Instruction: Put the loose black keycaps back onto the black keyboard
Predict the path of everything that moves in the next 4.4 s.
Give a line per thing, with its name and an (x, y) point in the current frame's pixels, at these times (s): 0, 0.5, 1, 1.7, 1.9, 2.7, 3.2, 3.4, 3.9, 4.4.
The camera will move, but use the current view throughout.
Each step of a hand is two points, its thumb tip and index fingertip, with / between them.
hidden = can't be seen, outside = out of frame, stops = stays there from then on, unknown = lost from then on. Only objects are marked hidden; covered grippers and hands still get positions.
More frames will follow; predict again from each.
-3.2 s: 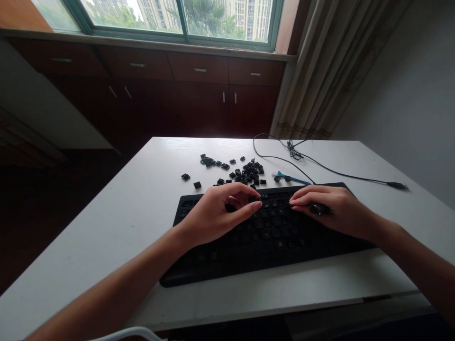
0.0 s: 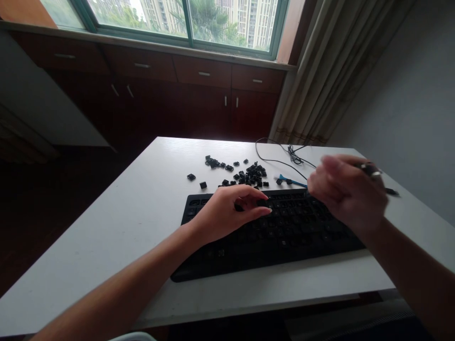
black hand tool with metal tip: (358, 174) (296, 215) (295, 212) (293, 207) (301, 201) (305, 211) (299, 229) (297, 240) stops
black keycap: hidden (262, 208) (267, 201) (267, 199) (269, 190) (271, 203) (265, 228) (263, 239) stops
left hand: (270, 214)/(268, 201) (270, 218)/(259, 202) (262, 206)/(264, 196) (264, 200)/(265, 193) (264, 201)/(268, 186) (266, 216)/(270, 199) (258, 239)/(263, 225) (256, 247)/(264, 237) stops
right hand: (324, 159)/(344, 194) (278, 215)/(262, 204) (276, 212)/(269, 199) (273, 208)/(266, 195) (276, 200)/(270, 190) (279, 214)/(274, 198) (272, 234)/(267, 222) (271, 245)/(266, 233) stops

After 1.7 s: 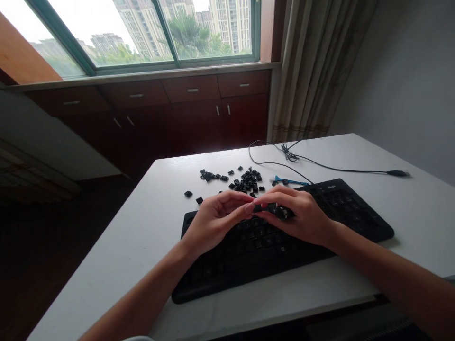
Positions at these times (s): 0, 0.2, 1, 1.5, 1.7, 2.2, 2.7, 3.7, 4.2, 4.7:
black hand tool with metal tip: (283, 212) (290, 205) (293, 216) (291, 235) (289, 247) (291, 250) (290, 249) (286, 236) stops
black keycap: (257, 207) (256, 198) (259, 212) (257, 239) (256, 250) (256, 253) (256, 252) (257, 230) (256, 228) (259, 234)
left hand: (252, 210)/(255, 200) (252, 211)/(256, 194) (256, 226)/(257, 208) (251, 251)/(254, 236) (250, 260)/(257, 248) (249, 262)/(255, 252) (248, 263)/(256, 250) (251, 237)/(261, 232) (250, 240)/(266, 236) (251, 241)/(267, 239)
right hand: (264, 216)/(254, 204) (265, 207)/(257, 198) (270, 221)/(259, 207) (265, 244)/(257, 232) (265, 255)/(258, 243) (266, 256)/(258, 246) (265, 257)/(258, 246) (264, 238)/(257, 226) (263, 235)/(256, 223) (260, 249)/(262, 229)

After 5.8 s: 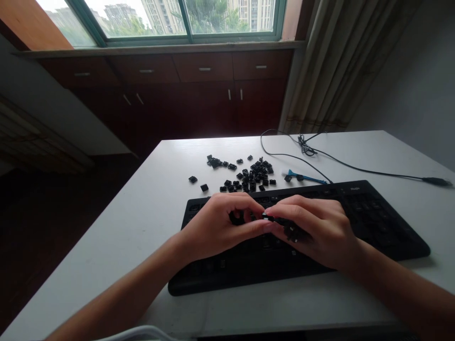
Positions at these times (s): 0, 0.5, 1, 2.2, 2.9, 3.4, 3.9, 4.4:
black hand tool with metal tip: (294, 232) (299, 237) (297, 249) (405, 203) (411, 193) outside (425, 165) (309, 142)
black keycap: (269, 218) (268, 227) hidden (360, 193) (364, 189) hidden hidden hidden
left hand: (271, 230)/(269, 221) (266, 238)/(284, 229) (263, 227)/(277, 233) (253, 222)/(263, 222) (253, 223)/(264, 222) (252, 225)/(263, 224) (255, 225)/(264, 225) (209, 171)/(214, 165)
right hand: (273, 228)/(270, 216) (278, 231)/(266, 220) (282, 227)/(265, 226) (377, 205)/(364, 198) (378, 198)/(371, 193) (440, 118)/outside (400, 140)/(428, 169) (297, 140)/(295, 139)

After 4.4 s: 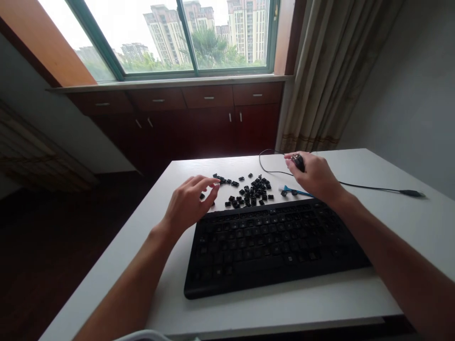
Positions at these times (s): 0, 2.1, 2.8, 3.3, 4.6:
black hand tool with metal tip: (299, 163) hidden (265, 199) (254, 200) (253, 201)
left hand: (217, 189)/(220, 183) (214, 213)/(215, 199) (219, 205)/(225, 206) (226, 213)/(226, 216) (233, 211)/(237, 207)

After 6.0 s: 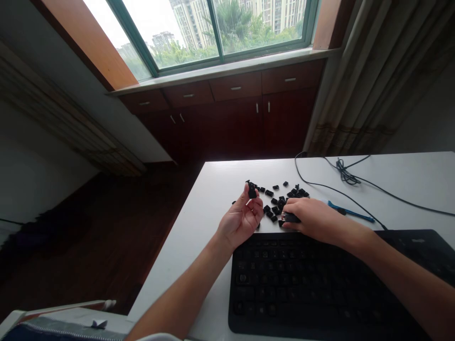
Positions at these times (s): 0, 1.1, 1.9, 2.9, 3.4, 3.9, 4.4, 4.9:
black hand tool with metal tip: (290, 218) (293, 205) (297, 197) (278, 242) (280, 251) stops
black keycap: (252, 192) (254, 193) (255, 199) (244, 218) hidden hidden hidden hidden
black keycap: hidden (274, 207) (275, 195) (258, 239) stops
left hand: (246, 186)/(252, 190) (249, 187)/(256, 190) (253, 195)/(257, 188) (244, 227)/(249, 223) (243, 228)/(249, 225) (242, 227)/(249, 224) (250, 246)/(258, 242) (253, 245)/(261, 239)
right hand: (285, 225)/(289, 224) (277, 212)/(277, 203) (277, 205)/(274, 194) (266, 245)/(258, 238) (274, 250)/(263, 246) (269, 251)/(265, 249) (271, 251)/(266, 249) (276, 252)/(268, 250)

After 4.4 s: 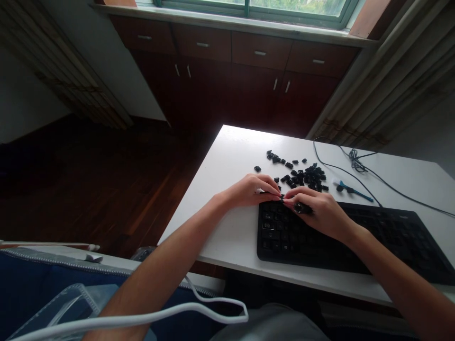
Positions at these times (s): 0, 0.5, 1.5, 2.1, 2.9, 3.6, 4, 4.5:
black hand tool with metal tip: (303, 208) (303, 209) (312, 196) (302, 190) (301, 188) (332, 189) (331, 193) (306, 207)
black keycap: hidden hidden hidden hidden (276, 179) (310, 172) (310, 182) (285, 199)
left hand: (278, 200)/(287, 198) (279, 200)/(286, 197) (281, 199)/(284, 196) (271, 169)/(272, 164) (274, 176)/(278, 163) (275, 177)/(279, 173) (274, 178)/(275, 171) (271, 171)/(270, 167)
right hand: (293, 207)/(288, 206) (295, 210)/(289, 207) (294, 199)/(299, 199) (293, 178)/(305, 206) (282, 191)/(282, 174) (315, 179)/(302, 167) (314, 188)/(305, 176) (289, 208)/(283, 193)

